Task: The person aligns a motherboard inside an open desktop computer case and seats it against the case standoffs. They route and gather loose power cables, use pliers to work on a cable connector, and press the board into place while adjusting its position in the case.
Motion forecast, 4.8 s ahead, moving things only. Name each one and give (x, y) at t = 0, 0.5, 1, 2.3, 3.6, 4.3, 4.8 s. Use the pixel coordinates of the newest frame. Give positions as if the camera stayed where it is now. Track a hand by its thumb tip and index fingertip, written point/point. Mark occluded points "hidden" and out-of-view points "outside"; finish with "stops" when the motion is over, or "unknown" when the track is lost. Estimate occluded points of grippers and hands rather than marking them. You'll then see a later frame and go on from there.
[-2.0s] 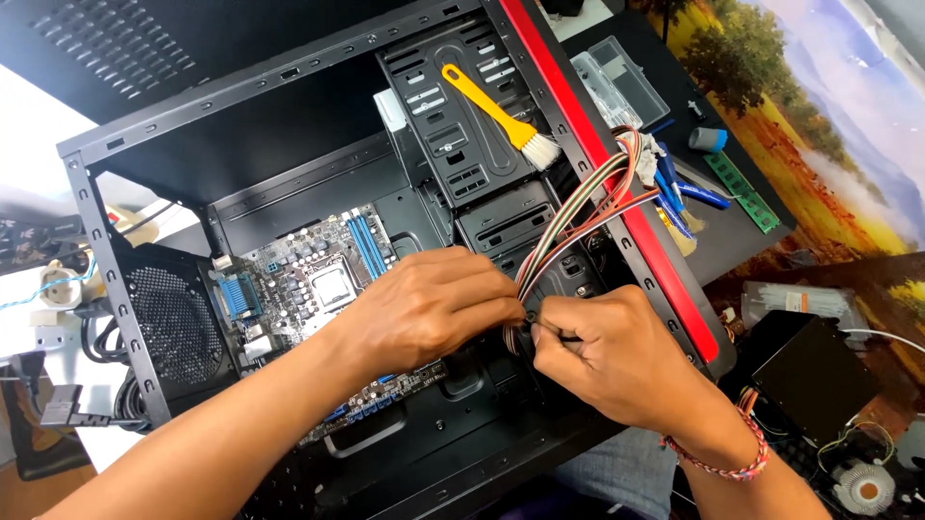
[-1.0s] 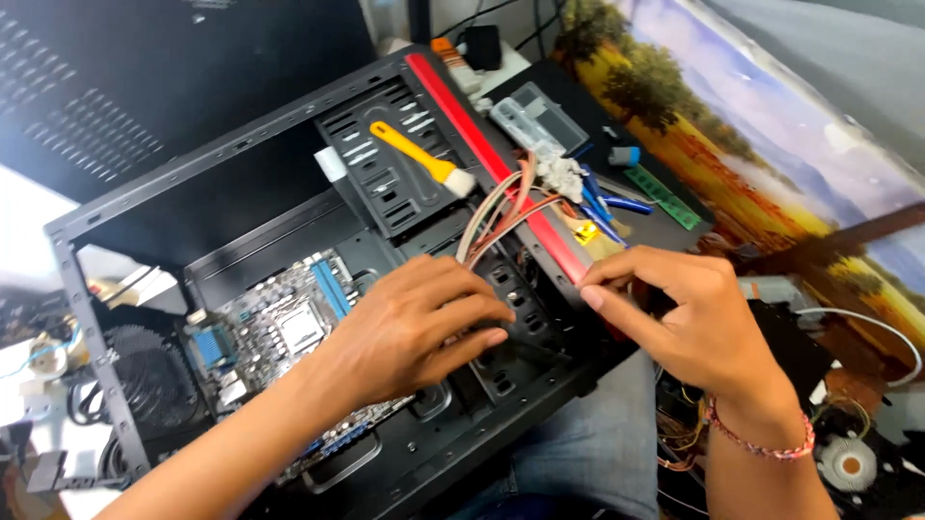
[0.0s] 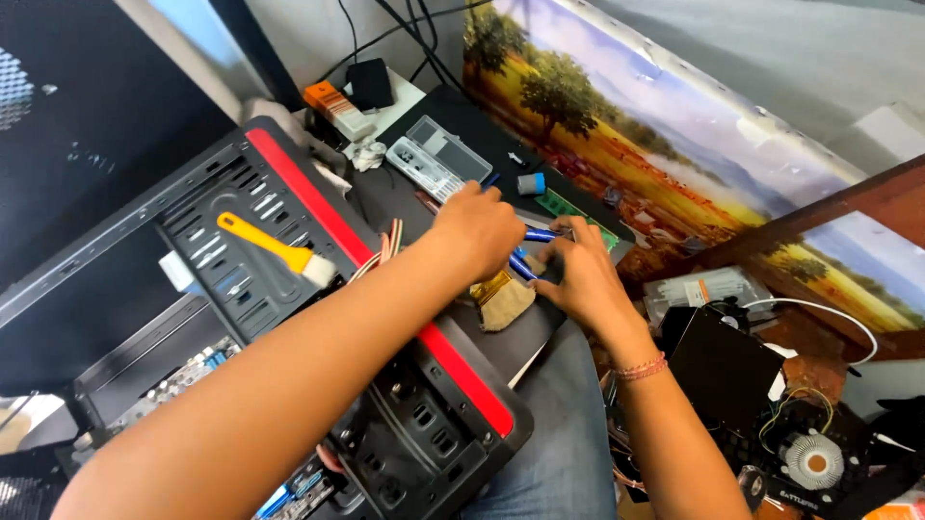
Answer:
blue-handled cutting pliers: (528, 251) (528, 251) (543, 278) (396, 316) (252, 391) (270, 443) (273, 444)
left hand: (494, 250)/(495, 245) (524, 254)/(527, 253) (522, 257)/(521, 236) outside/(294, 517) outside/(172, 514) outside/(172, 506) outside/(177, 495)
right hand: (536, 289)/(545, 259) (545, 288)/(558, 245) (559, 318)/(551, 246) (371, 387)/(380, 305) (256, 390)/(215, 398) (242, 419)/(236, 409) (246, 418)/(248, 405)

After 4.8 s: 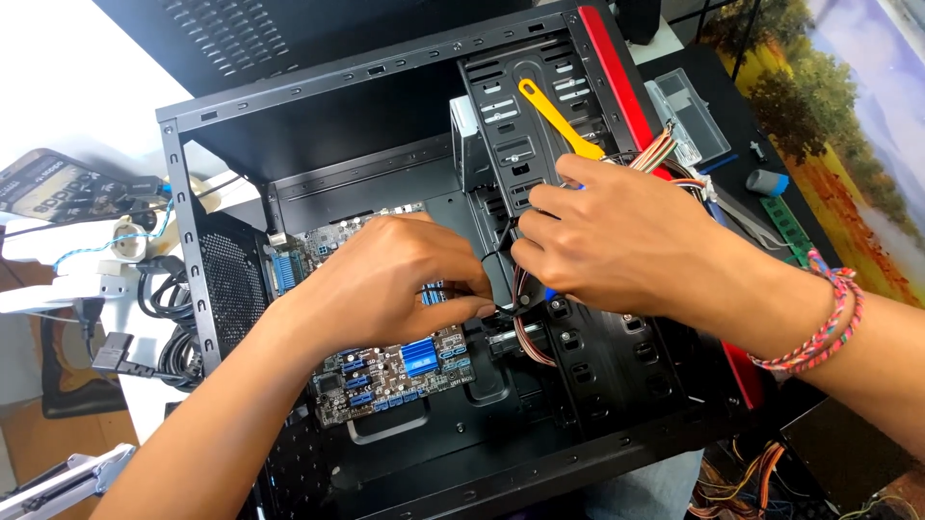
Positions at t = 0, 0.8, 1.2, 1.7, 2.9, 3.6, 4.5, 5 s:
blue-handled cutting pliers: (549, 293) (547, 296) (547, 296) (581, 269) (605, 333) (579, 332) stops
black zip tie: (504, 311) (507, 316) (507, 316) (508, 294) (520, 294) (568, 303) hidden hidden
left hand: (480, 315)/(481, 294) (485, 318)/(490, 296) (486, 319)/(493, 295) (491, 298)/(482, 283) (505, 298)/(491, 284) (548, 313)/(541, 292) (666, 276)/(713, 210) (767, 244)/(813, 186)
right hand: (551, 259)/(553, 249) (573, 265)/(583, 257) (571, 264)/(584, 267) (603, 279)/(600, 249) (581, 340)/(631, 305) (586, 319)/(599, 281) (773, 279)/(767, 277) (731, 275)/(729, 274)

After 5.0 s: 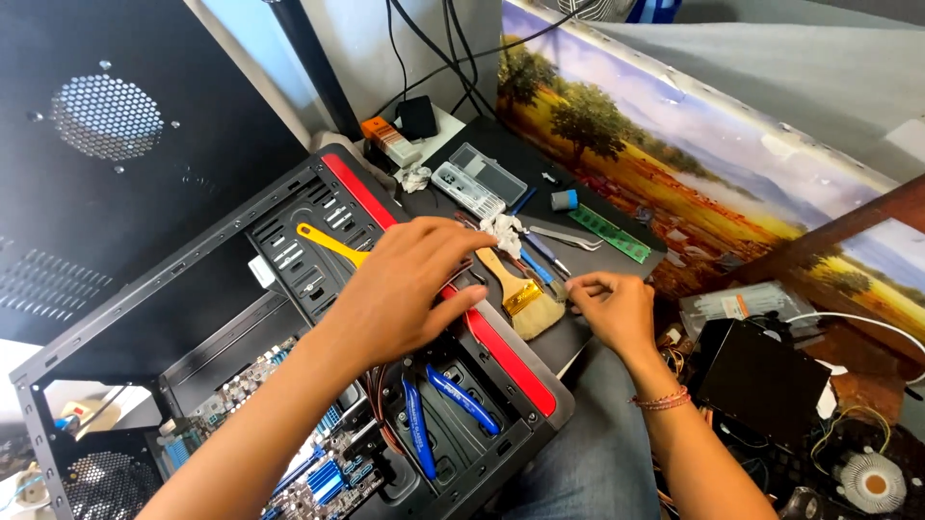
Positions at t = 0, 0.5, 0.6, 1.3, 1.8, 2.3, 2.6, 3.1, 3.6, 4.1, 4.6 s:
bundle of multicolored cables: (379, 390) (401, 340) (439, 271) (372, 308) (270, 337) (215, 381) (253, 335) (345, 305) (344, 313) (345, 249) (345, 249)
left hand: (483, 294)/(488, 239) (483, 270)/(481, 236) (469, 279)/(458, 246) (384, 323)/(380, 253) (313, 344)/(296, 260) (276, 353)/(222, 269) (312, 333)/(257, 258) (375, 275)/(322, 191) (336, 270)/(313, 222) (246, 444)/(259, 408) (239, 482)/(258, 430)
right hand: (571, 285)/(575, 284) (571, 281)/(574, 271) (557, 278)/(559, 268) (475, 285)/(450, 248) (409, 281)/(388, 241) (314, 360)/(313, 336) (296, 277)/(278, 260) (362, 216)/(364, 181) (381, 233)/(442, 239) (335, 407)/(377, 369) (398, 464)/(408, 385)

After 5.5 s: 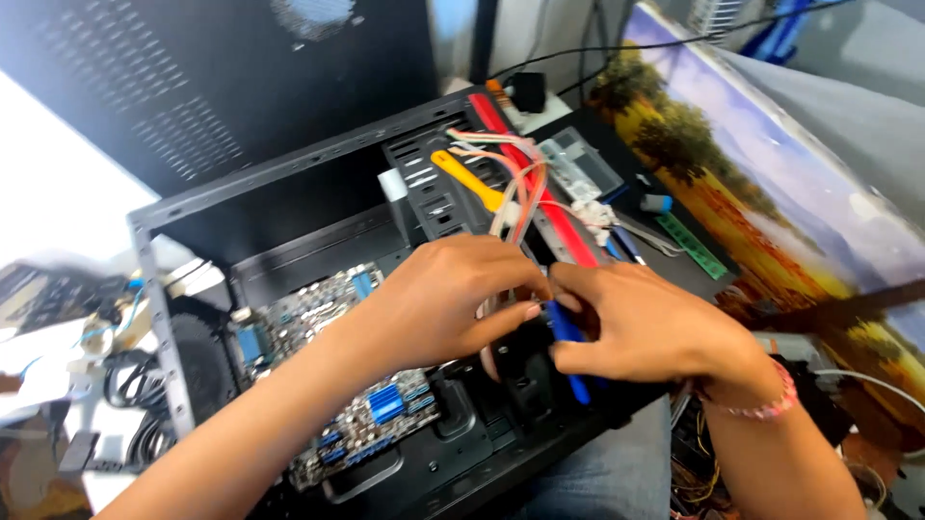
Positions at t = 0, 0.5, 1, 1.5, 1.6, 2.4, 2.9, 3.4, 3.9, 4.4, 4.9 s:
blue-handled cutting pliers: (565, 339) (643, 252) (618, 248) (606, 254) (611, 256) hidden hidden hidden hidden hidden hidden
motherboard with blue slots: (340, 373) (340, 373) (340, 373) (340, 373) (340, 373) (340, 373) (340, 373) (340, 373) (340, 373) (319, 366) (318, 368)
left hand: (533, 319)/(539, 296) (633, 240)/(644, 225) (634, 240)/(636, 230) (639, 238)/(644, 229) (638, 239)/(646, 230) (432, 284)/(437, 267) (268, 339)/(278, 343) (257, 396)/(262, 366) (268, 395)/(272, 380) (270, 426)/(275, 385) (268, 414)/(254, 402)
right hand: (559, 352)/(577, 307) (662, 264)/(698, 245) (620, 268)/(662, 256) (607, 274)/(637, 263) (608, 273)/(638, 263) (501, 326)/(505, 293) (335, 357)/(319, 320) (341, 274)/(328, 261) (325, 258)/(328, 258) (321, 267)/(320, 266) (318, 267)/(313, 263)

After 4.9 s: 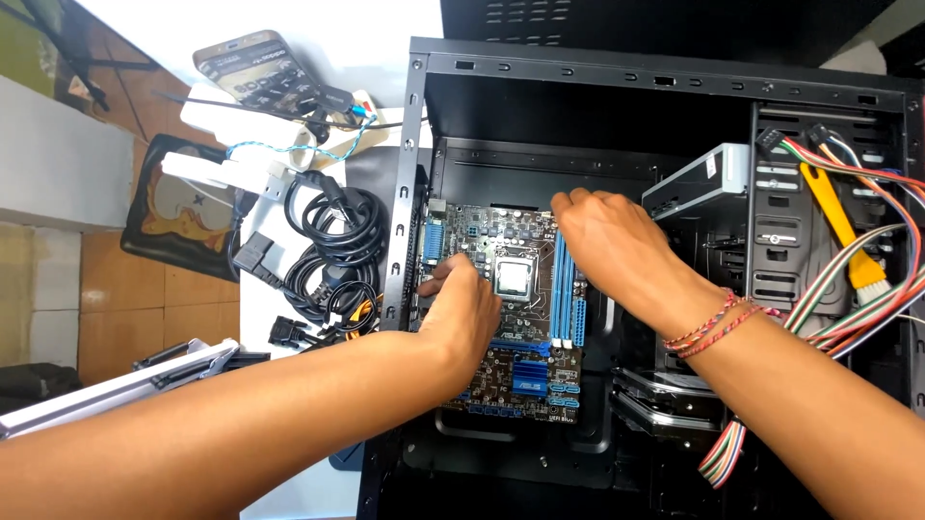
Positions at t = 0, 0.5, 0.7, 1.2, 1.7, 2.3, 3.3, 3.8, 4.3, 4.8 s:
left hand: (446, 335)/(438, 312) (442, 338)/(439, 308) (433, 347)/(441, 306) (426, 355)/(439, 306) (430, 358)/(436, 305) (505, 297)/(503, 288) (510, 297)/(509, 282) (525, 314)/(513, 302) (474, 297)/(478, 282) (473, 283)/(473, 274)
right hand: (581, 223)/(577, 215) (590, 226)/(578, 214) (586, 225)/(579, 215) (587, 231)/(578, 219) (585, 228)/(578, 220) (583, 227)/(583, 224) (566, 255)/(581, 235) (568, 285)/(571, 253) (581, 263)/(578, 221) (592, 237)/(590, 227)

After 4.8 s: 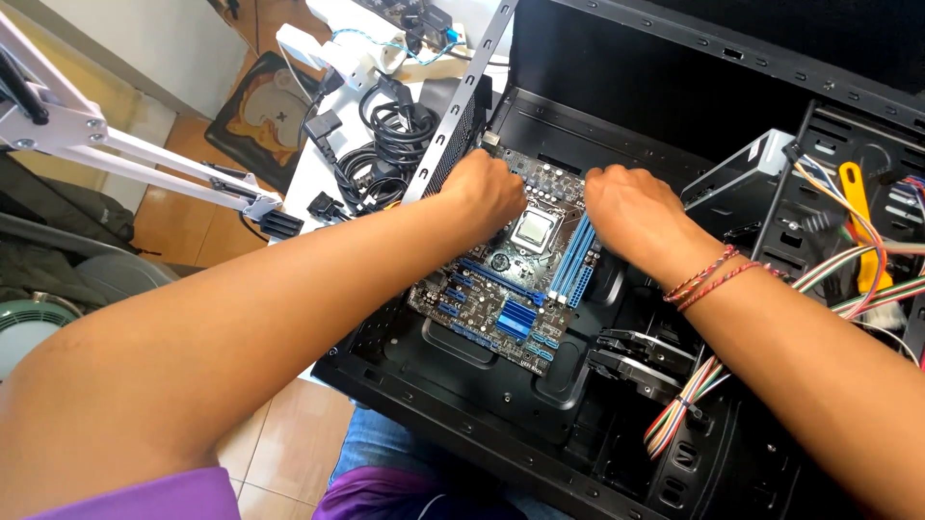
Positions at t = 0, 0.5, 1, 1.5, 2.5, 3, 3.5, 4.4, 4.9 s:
left hand: (486, 218)/(488, 211) (483, 215)/(495, 195) (480, 215)/(503, 195) (468, 217)/(496, 188) (470, 225)/(493, 192) (477, 219)/(498, 191) (474, 218)/(480, 204) (516, 325)/(519, 320) (481, 312)/(474, 308)

